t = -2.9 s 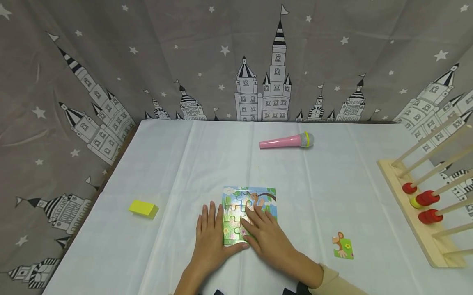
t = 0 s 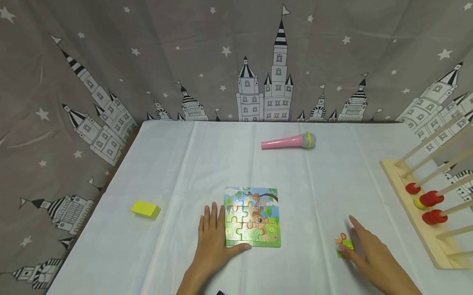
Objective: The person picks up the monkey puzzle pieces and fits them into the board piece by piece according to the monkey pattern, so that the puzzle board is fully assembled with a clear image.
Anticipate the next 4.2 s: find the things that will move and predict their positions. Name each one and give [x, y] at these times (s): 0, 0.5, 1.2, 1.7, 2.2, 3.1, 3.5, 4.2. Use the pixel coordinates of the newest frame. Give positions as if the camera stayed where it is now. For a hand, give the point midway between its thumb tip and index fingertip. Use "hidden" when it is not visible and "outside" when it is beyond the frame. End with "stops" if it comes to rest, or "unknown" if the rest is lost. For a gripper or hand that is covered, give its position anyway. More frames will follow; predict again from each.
green monkey puzzle piece: [345, 246] [345, 246] [346, 246] [345, 245] [345, 246] [348, 247] [348, 248] [309, 227]
right hand: [332, 231] [332, 240] [332, 240] [332, 241] [331, 242] [331, 244] [333, 244] [298, 219]

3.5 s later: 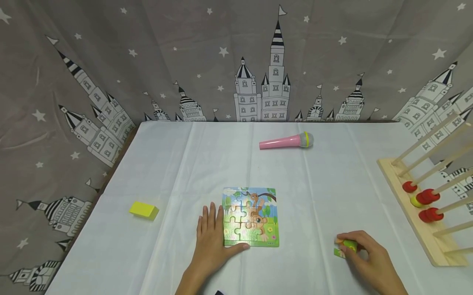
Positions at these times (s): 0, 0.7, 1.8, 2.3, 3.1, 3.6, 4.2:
green monkey puzzle piece: [346, 247] [307, 226] [266, 226] stops
right hand: [331, 242] [296, 218] [257, 221] [255, 226] stops

